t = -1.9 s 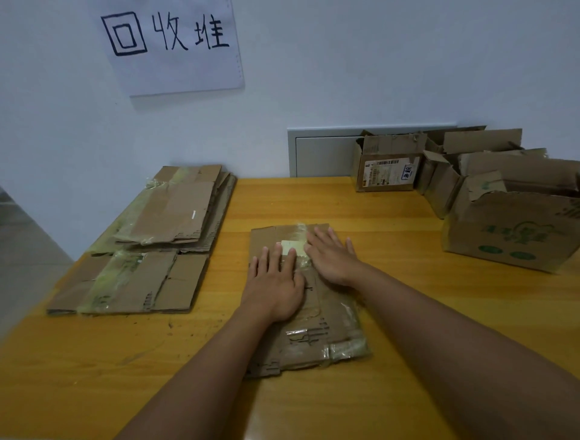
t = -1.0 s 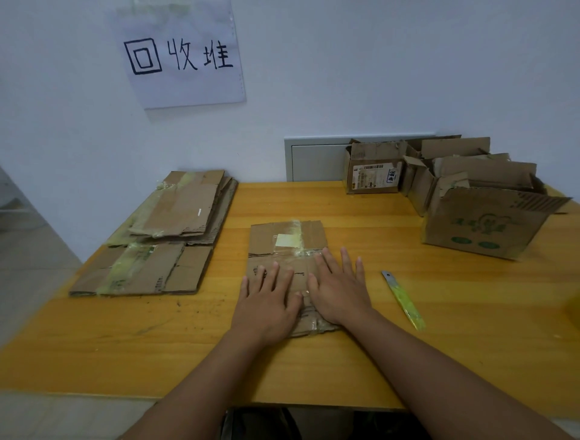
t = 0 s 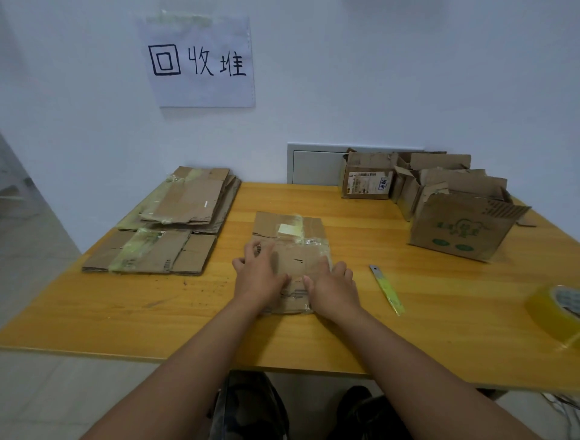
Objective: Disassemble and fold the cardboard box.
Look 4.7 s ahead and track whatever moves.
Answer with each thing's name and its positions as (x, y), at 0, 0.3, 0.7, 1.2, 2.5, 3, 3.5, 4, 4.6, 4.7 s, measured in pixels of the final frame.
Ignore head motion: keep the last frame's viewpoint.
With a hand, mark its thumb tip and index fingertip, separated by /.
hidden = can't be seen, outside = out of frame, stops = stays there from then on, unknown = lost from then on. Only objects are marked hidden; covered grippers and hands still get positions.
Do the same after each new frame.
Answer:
flattened cardboard box with tape: (292, 261) (294, 257) (278, 243) (210, 199) (196, 201) (186, 196) stops
cardboard box with green print: (462, 219) (462, 219) (462, 219) (462, 219) (462, 219) (462, 219) (462, 219) (462, 219) (461, 216) (447, 205)
left hand: (290, 273)/(272, 241) (289, 269)/(269, 238) (266, 252)/(250, 223) (194, 203)/(178, 178) (190, 212)/(191, 206) (275, 245)/(271, 231) (394, 287)/(395, 272) (432, 238)/(406, 210) (425, 216)/(416, 214) (413, 210)/(404, 210)
right hand: (304, 275)/(326, 254) (304, 270)/(337, 243) (288, 255)/(291, 231) (211, 208)/(220, 180) (216, 205)/(211, 193) (318, 255)/(310, 244) (416, 299)/(417, 280) (424, 300)/(419, 286) (426, 299)/(423, 286) (442, 291)/(439, 283)

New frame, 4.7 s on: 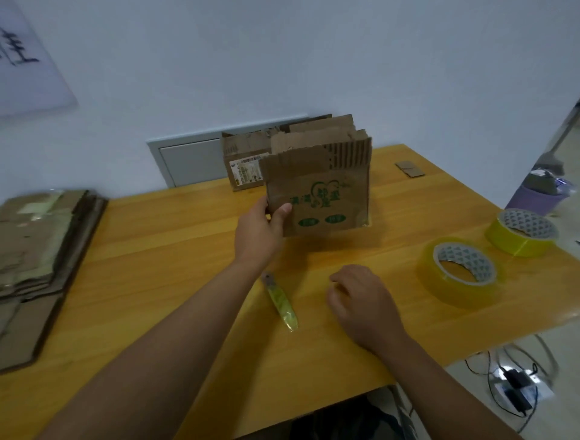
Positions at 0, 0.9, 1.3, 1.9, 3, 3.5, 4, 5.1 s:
cardboard box with green print: (319, 186) (153, 310) (144, 311) (124, 307) (166, 325) (204, 338) (199, 345) (201, 346)
yellow utility knife: (280, 301) (276, 294) (274, 291) (286, 258) (235, 300) (233, 271) (229, 280) (223, 285)
left hand: (284, 201)/(280, 201) (120, 354)/(81, 319) (108, 350)/(71, 325) (92, 273)/(70, 256) (120, 258)/(125, 234) (182, 277)/(168, 238) (177, 295)/(178, 259) (168, 296)/(172, 264)
right hand: (330, 288)/(331, 275) (222, 290)/(230, 263) (260, 317)/(274, 282) (272, 279)/(266, 278) (210, 322)/(213, 293) (206, 290)/(211, 265) (206, 300)/(208, 270) (194, 298)/(196, 281)

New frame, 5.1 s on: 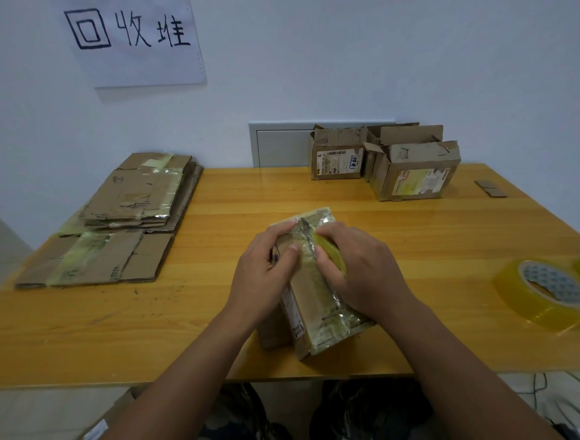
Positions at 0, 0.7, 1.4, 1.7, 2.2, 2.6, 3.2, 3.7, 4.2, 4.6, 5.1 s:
cardboard box with green print: (313, 290) (312, 295) (314, 286) (313, 281) (314, 277) (315, 276) (314, 275) (316, 273) (315, 269) stops
yellow utility knife: (328, 249) (320, 247) (342, 260) (345, 247) (350, 245) (359, 248) (348, 252) (360, 253) (382, 247) (385, 237) (392, 239)
left hand: (294, 244)/(295, 221) (292, 251)/(289, 225) (334, 329)/(310, 271) (336, 323)/(310, 269) (341, 318)/(314, 271) (343, 315)/(314, 268) (343, 313)/(314, 268) (345, 311)/(313, 268) (345, 300)/(313, 262) (345, 296)/(318, 254) (337, 259)/(350, 226)
right hand: (318, 249)/(318, 237) (309, 255)/(305, 234) (330, 265)/(325, 260) (330, 253)/(332, 261) (343, 244)/(344, 264) (349, 249)/(343, 257) (337, 255)/(344, 268) (350, 253)/(360, 276) (370, 247)/(377, 272) (379, 240)/(371, 222) (388, 239)/(384, 219)

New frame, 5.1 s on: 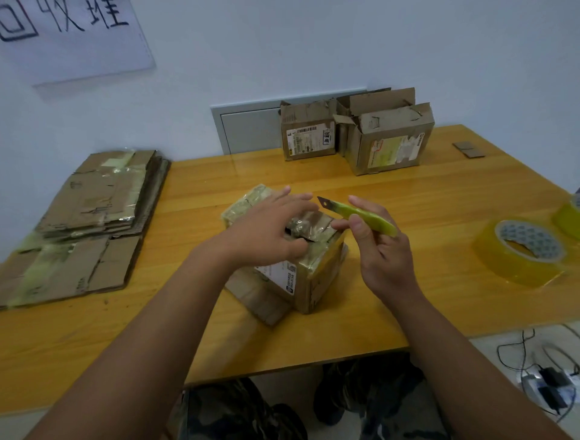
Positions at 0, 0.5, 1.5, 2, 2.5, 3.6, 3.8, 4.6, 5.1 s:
cardboard box with green print: (286, 254) (284, 256) (277, 258) (275, 257) (274, 256) (273, 253) (274, 253) (275, 248) (276, 243)
yellow utility knife: (359, 216) (377, 203) (363, 217) (366, 203) (359, 198) (350, 217) (345, 218) (379, 211) (363, 211)
left hand: (306, 243)/(318, 207) (310, 229)/(324, 211) (306, 219)/(325, 208) (306, 217)/(325, 208) (306, 211)/(314, 205) (312, 234)/(312, 206) (313, 235)/(309, 211) (334, 256)/(315, 218) (337, 248)/(315, 206)
right hand: (355, 217)/(349, 196) (375, 203)/(366, 188) (352, 212)/(347, 217) (355, 195)/(352, 210) (349, 191)/(345, 202) (330, 213)/(331, 201) (326, 216)/(327, 208) (380, 205)/(367, 201) (363, 206)/(352, 206)

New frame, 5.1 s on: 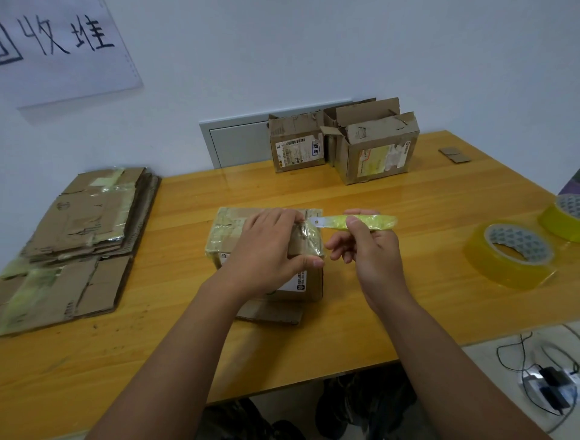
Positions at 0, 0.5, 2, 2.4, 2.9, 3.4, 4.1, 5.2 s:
cardboard box with green print: (267, 259) (267, 258) (266, 259) (272, 260) (268, 259) (253, 263) (250, 264) (248, 264)
yellow utility knife: (353, 222) (354, 225) (370, 249) (346, 203) (327, 242) (322, 235) (326, 238) (341, 236)
left hand: (328, 262)/(305, 219) (328, 262)/(310, 220) (327, 261)/(305, 216) (322, 265)/(310, 234) (275, 238)/(254, 208) (249, 234)/(275, 208) (281, 220)/(287, 205) (282, 218)/(284, 207)
right hand: (352, 217)/(341, 218) (349, 221)/(341, 220) (372, 240)/(364, 235) (341, 202)/(332, 186) (321, 240)/(311, 218) (316, 236)/(310, 211) (320, 239)/(314, 217) (328, 242)/(321, 230)

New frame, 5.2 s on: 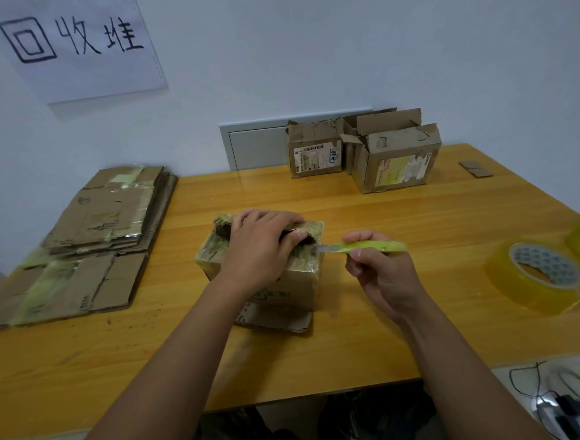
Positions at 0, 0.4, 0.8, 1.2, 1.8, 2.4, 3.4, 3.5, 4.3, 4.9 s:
cardboard box with green print: (265, 269) (264, 270) (265, 270) (265, 269) (264, 269) (264, 263) (263, 265) (262, 266) (262, 264) (264, 247)
yellow utility knife: (362, 247) (357, 238) (363, 229) (371, 225) (370, 221) (349, 217) (353, 233) (347, 234) (358, 243) (336, 267)
left hand: (302, 226)/(304, 214) (302, 225)/(304, 215) (304, 224)/(304, 216) (304, 224)/(304, 217) (301, 220)/(303, 216) (294, 222)/(285, 193) (319, 271)/(299, 240) (320, 270)/(299, 238) (319, 273)/(301, 230) (298, 290)/(290, 268)
right hand: (347, 253)/(342, 240) (351, 241)/(347, 232) (362, 230)/(358, 223) (364, 230)/(361, 223) (365, 221)/(365, 214) (343, 217)/(342, 210) (354, 229)/(354, 221) (349, 231)/(347, 225) (361, 237)/(356, 236) (333, 281)/(332, 251)

